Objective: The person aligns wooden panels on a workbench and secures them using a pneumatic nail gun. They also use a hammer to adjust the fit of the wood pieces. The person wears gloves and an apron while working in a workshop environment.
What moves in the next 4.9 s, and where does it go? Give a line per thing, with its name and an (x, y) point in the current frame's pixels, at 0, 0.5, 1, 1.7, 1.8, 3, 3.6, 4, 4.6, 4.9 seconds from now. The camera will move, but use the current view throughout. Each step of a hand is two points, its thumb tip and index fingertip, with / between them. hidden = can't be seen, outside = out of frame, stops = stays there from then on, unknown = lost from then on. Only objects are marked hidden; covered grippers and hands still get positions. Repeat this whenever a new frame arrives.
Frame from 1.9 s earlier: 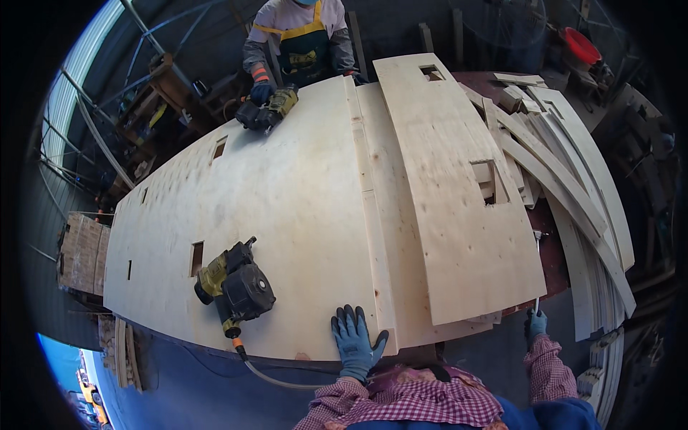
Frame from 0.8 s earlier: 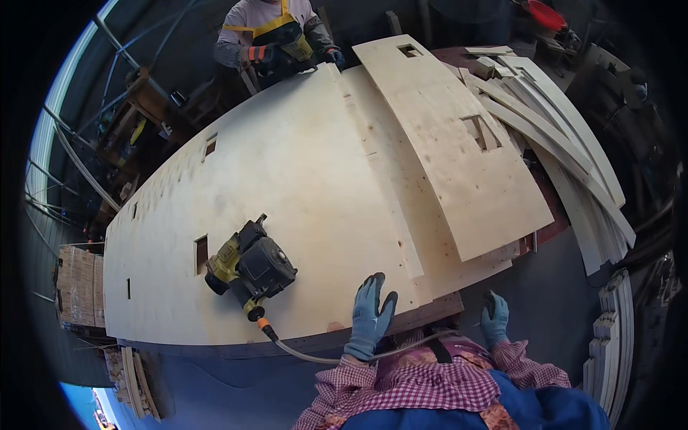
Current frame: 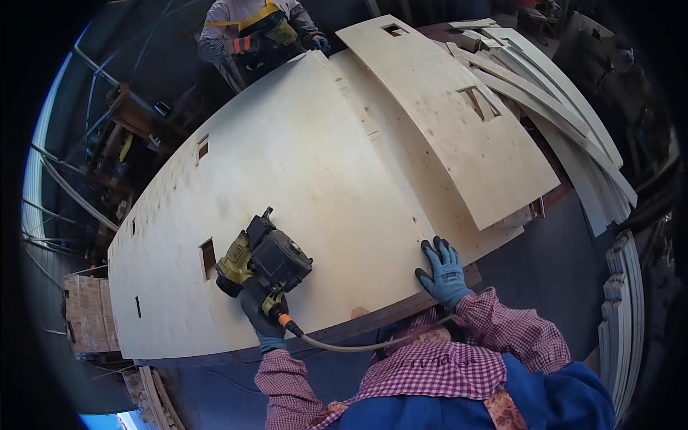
yellow and black pneumatic nail gun: (263, 266) (311, 273) (338, 269) (362, 136) (363, 97) (356, 78) (367, 89) (379, 99) (411, 128) (418, 149)
left hand: (251, 299)/(261, 285) (342, 296)/(346, 281) (340, 348)/(336, 334) (315, 225)/(290, 212) stops
right hand: (420, 273)/(428, 244) (333, 309)/(319, 275) (359, 297)/(340, 273) (368, 150)/(365, 146) (348, 93)/(357, 100) (344, 69)/(348, 75) (359, 88)/(359, 89) (366, 94)/(370, 99) (398, 136)/(403, 136) (405, 162)/(411, 160)

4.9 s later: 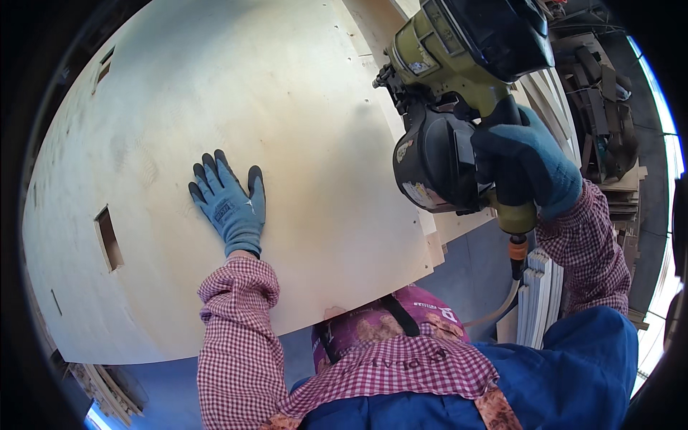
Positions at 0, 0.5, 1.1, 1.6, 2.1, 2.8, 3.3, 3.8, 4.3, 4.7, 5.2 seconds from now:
yellow and black pneumatic nail gun: (464, 107) (485, 168) (521, 222) (470, 251) (212, 268) (218, 276) stops
narrow plywood panel with two square cutouts: (475, 71) (475, 71) (475, 71) (475, 71) (475, 71) (475, 71) (480, 63) (482, 71) (463, 105) (465, 87) (465, 121)
left hand: (252, 171)/(215, 151) (248, 165)/(212, 149) (245, 157)/(208, 142) (195, 225)/(200, 198) (257, 394)/(252, 372) (475, 273)/(467, 254) (460, 198)/(460, 196) (457, 224)/(454, 218) (443, 250)/(442, 245) (439, 253)/(432, 244) (445, 247)/(445, 242)
right hand: (489, 139)/(478, 130) (501, 229)/(491, 210) (526, 297)/(519, 261) (486, 342)/(480, 289) (202, 340)/(171, 311) (535, 181)/(542, 173) (521, 159)/(515, 158) (542, 168)/(530, 170) (528, 185)/(518, 188) (519, 189)/(510, 193) (516, 193)/(507, 199)

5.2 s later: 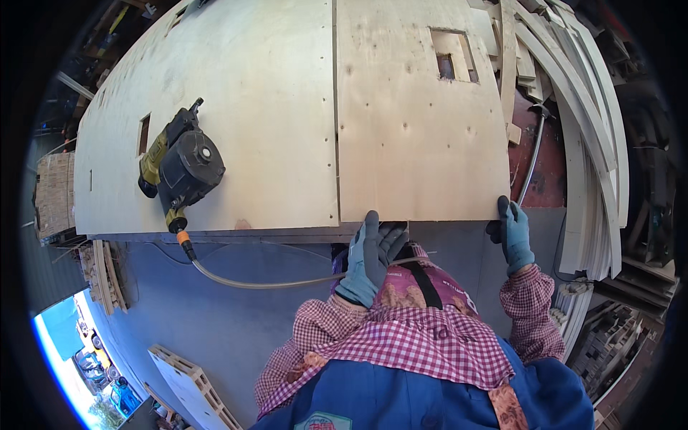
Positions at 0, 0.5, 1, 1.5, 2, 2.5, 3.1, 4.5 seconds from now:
narrow plywood panel with two square cutouts: (409, 75) (408, 92) (411, 74) (402, 63) (403, 63) (412, 60) (410, 57) (402, 49)
left hand: (372, 213)/(385, 215) (392, 211)/(400, 211) (376, 208)/(389, 204) (355, 203)/(378, 206) (386, 241)/(383, 242) (460, 220)/(488, 172) (461, 221)/(489, 174) unknown
right hand: (504, 198)/(495, 206) (508, 205)/(510, 212) (509, 215)/(516, 196) (465, 209)/(490, 151) (474, 220)/(490, 166) (470, 221)/(477, 163) stops

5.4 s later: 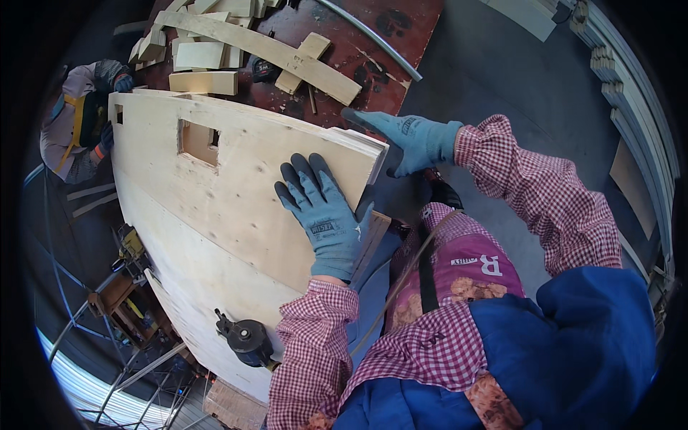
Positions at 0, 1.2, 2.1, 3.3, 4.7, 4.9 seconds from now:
yellow and black pneumatic nail gun: (245, 341) (249, 320) (531, 247) (553, 186) (474, 76) (457, 85)
narrow plywood panel with two square cutouts: (204, 172) (213, 166) (213, 166) (203, 181) (223, 174) (223, 172)
left hand: (369, 192)/(312, 157) (365, 403)/(356, 406) (312, 332)/(272, 333) (367, 185)/(308, 156) (382, 178)/(306, 151) (376, 176)/(301, 152)
right hand: (393, 174)/(352, 112) (255, 338)/(249, 324) (544, 320)/(535, 282) (560, 212)/(559, 187) (579, 227)/(528, 148) (528, 206)/(504, 170)

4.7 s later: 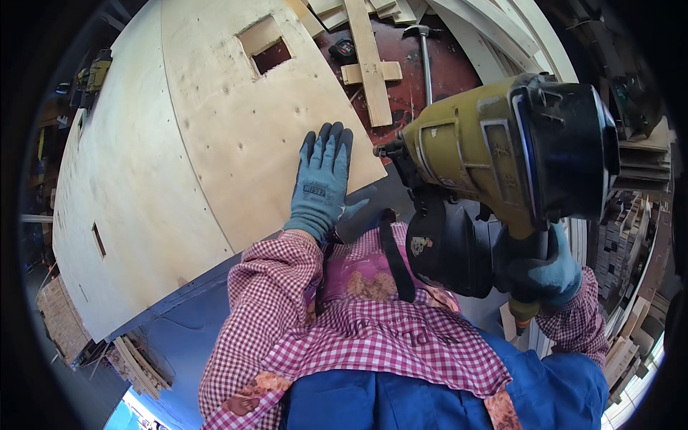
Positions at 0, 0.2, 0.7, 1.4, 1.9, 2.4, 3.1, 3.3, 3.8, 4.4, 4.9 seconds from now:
yellow and black pneumatic nail gun: (489, 177) (473, 176) (485, 175) (469, 187) (439, 204) (440, 205) (425, 200) (402, 162) (344, 133) (327, 139) (280, 141)
narrow plywood panel with two square cutouts: (245, 86) (248, 85) (248, 89) (245, 91) (230, 78) (215, 65) stops
left hand: (368, 192)/(342, 130) (371, 187)/(343, 128) (339, 169)/(329, 130) (331, 166)/(322, 127) unknown
right hand: (513, 277)/(499, 228) (487, 254)/(477, 232) (491, 274)/(485, 237) (479, 279)/(476, 248) (460, 284)/(456, 251) (446, 266)/(438, 228) (441, 263)/(434, 217) (422, 230)/(418, 192) (375, 182)/(365, 146) (351, 201)/(349, 154) (333, 202)/(327, 141)

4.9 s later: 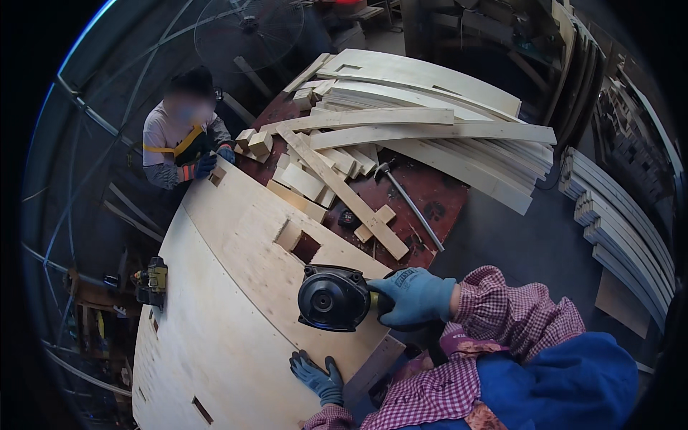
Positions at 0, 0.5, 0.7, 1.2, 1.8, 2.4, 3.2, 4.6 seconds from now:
yellow and black pneumatic nail gun: (344, 299) (349, 301) (350, 294) (357, 291) (362, 283) (367, 274) stops
right hand: (387, 316)/(369, 287) (386, 320)/(369, 286) (385, 314)/(366, 281) (390, 312)/(372, 293) (391, 302)/(374, 288) (392, 290)/(376, 273) (397, 288)/(382, 268) (393, 293)/(376, 274)

